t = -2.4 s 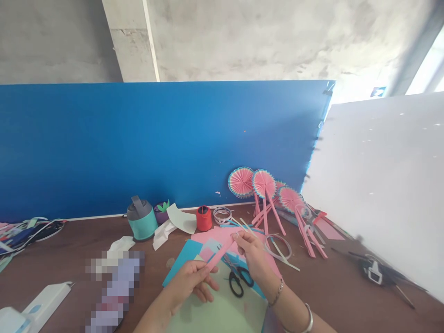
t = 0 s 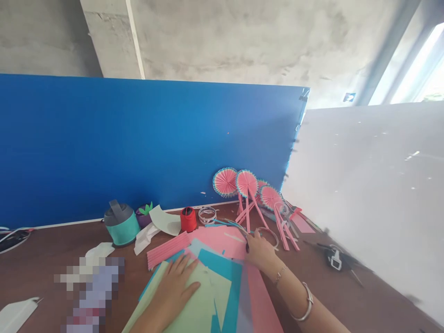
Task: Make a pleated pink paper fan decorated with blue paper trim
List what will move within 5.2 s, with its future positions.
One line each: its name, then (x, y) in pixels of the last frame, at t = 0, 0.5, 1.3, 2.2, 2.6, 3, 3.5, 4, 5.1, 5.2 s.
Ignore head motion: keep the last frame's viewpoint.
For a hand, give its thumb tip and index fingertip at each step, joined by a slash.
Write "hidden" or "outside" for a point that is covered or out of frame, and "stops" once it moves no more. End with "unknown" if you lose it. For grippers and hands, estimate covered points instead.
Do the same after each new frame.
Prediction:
pink paper sheet: (232, 248) (232, 248) (239, 266) (232, 250) (260, 214) (232, 233) (217, 231) (201, 269) (194, 265) (194, 265)
spare pink paper sheets: hidden hidden (252, 282) (249, 272) (266, 215) (256, 213) (262, 216) (284, 266) (286, 274) (275, 273)
lavender paper sheet: (244, 301) (244, 301) (219, 287) (220, 277) (243, 288) (243, 288) (243, 288) (243, 288) (242, 290) (239, 283)
left hand: (198, 283)/(200, 262) (232, 261)/(230, 254) (196, 248)/(197, 269) (192, 245)/(196, 264) (209, 246)/(206, 230) (213, 223)/(213, 225) (193, 224)/(188, 229) (198, 251)/(200, 246) (247, 265)/(236, 274) (241, 256)/(233, 268)
right hand: (252, 252)/(247, 243) (250, 274)/(244, 270) (233, 249)/(232, 243) (245, 230)/(240, 224) (292, 199)/(297, 215) (260, 206)/(266, 219) (279, 203)/(278, 212) (288, 225)/(303, 234) (287, 231)/(298, 241) (277, 232)/(288, 243)

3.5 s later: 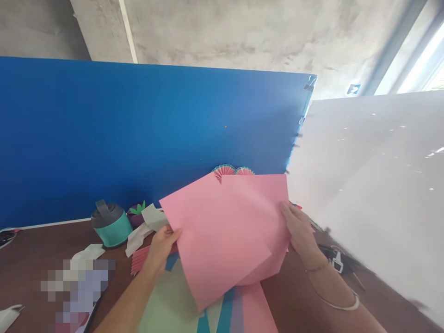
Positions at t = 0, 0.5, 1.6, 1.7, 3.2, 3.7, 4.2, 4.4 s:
pink paper sheet: (212, 236) (193, 277) (186, 272) (186, 272) (197, 277) (201, 238) (207, 271) (209, 279)
spare pink paper sheets: (260, 217) (283, 271) (284, 279) (272, 277) (254, 295) stops
lavender paper sheet: (238, 313) (238, 313) (237, 308) (233, 303) (238, 331) (238, 331) hidden hidden
left hand: (186, 227)/(181, 232) (191, 255)/(194, 249) (244, 271)/(232, 281) (237, 263)/(228, 275) (182, 330)/(191, 309) (166, 286)/(186, 264) unknown
right hand: (279, 205)/(277, 213) (288, 227)/(304, 237) (286, 232)/(298, 243) (276, 234)/(287, 245) (237, 297)/(235, 308) (249, 288)/(232, 285) unknown

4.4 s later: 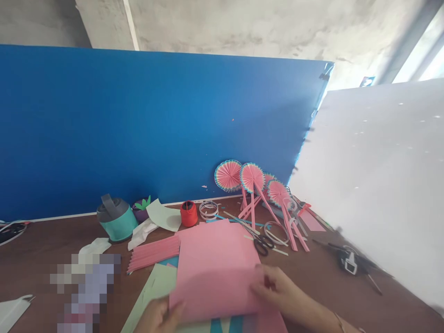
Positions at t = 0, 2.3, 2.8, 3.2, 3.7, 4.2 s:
pink paper sheet: (216, 277) (212, 248) (213, 248) (213, 250) (213, 254) (212, 258)
right hand: (253, 285)/(258, 295) (235, 240)/(240, 242) (235, 240)/(241, 242) (237, 240)/(240, 244) (211, 241)/(210, 234) (213, 241)/(214, 240)

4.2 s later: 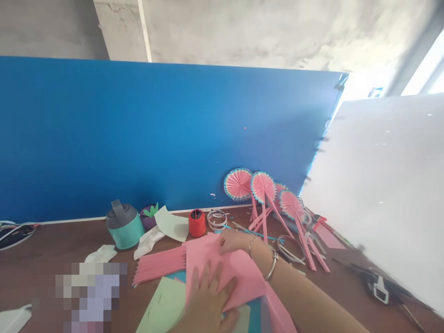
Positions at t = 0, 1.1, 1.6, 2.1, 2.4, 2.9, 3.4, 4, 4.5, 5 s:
pink paper sheet: (223, 273) (219, 267) (217, 272) (218, 274) (218, 273) (218, 280) (219, 288) (220, 290) (220, 292) (221, 294)
left hand: (233, 312)/(235, 278) (200, 260)/(205, 266) (197, 257)/(199, 255) (194, 256)/(197, 263) (194, 257)/(198, 260) (191, 255)/(195, 254) (191, 254)/(193, 255) (197, 260)/(195, 255) (192, 257)/(197, 251) (190, 254)/(195, 252)
right hand: (223, 254)/(224, 253) (237, 252)/(240, 261) (233, 255)/(237, 261) (232, 255)/(243, 265) (233, 255)/(237, 263) (236, 253)/(243, 267) (236, 253)/(244, 269) (238, 251)/(245, 267) (238, 252)/(244, 266) (235, 251)/(245, 264)

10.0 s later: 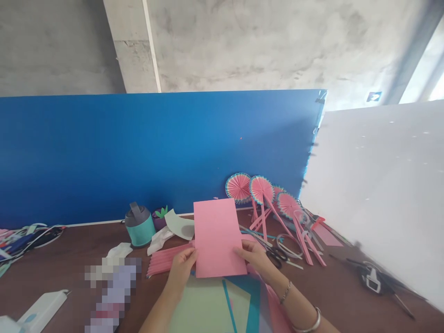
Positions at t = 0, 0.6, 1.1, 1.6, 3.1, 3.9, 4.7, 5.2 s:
pink paper sheet: (219, 238) (207, 262) (212, 253) (216, 258) (234, 287) (230, 266) (229, 274) (239, 284)
left hand: (201, 249)/(206, 252) (199, 243)/(203, 252) (186, 233)/(182, 251) (196, 244)/(192, 253) (208, 265)/(210, 262) (206, 303)/(213, 277) (204, 312)/(217, 281) (205, 311)/(217, 281)

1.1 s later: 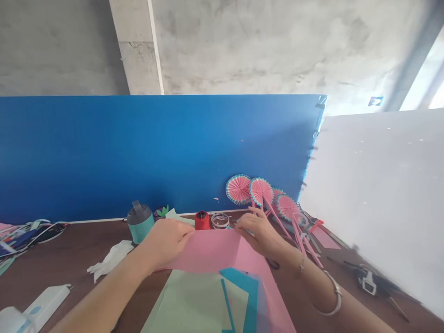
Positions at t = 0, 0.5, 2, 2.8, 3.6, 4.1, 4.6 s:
pink paper sheet: (212, 252) (216, 256) (232, 287) (229, 266) (228, 273) (238, 283) (238, 283)
left hand: (187, 232)/(183, 249) (197, 242)/(193, 251) (208, 264)/(210, 261) (205, 301)/(212, 276) (203, 310)/(216, 280) (204, 309)/(216, 280) (216, 304)/(219, 284)
right hand: (243, 226)/(241, 234) (220, 239)/(217, 246) (235, 259)/(234, 264) (239, 293)/(226, 287) outside/(238, 327) unknown

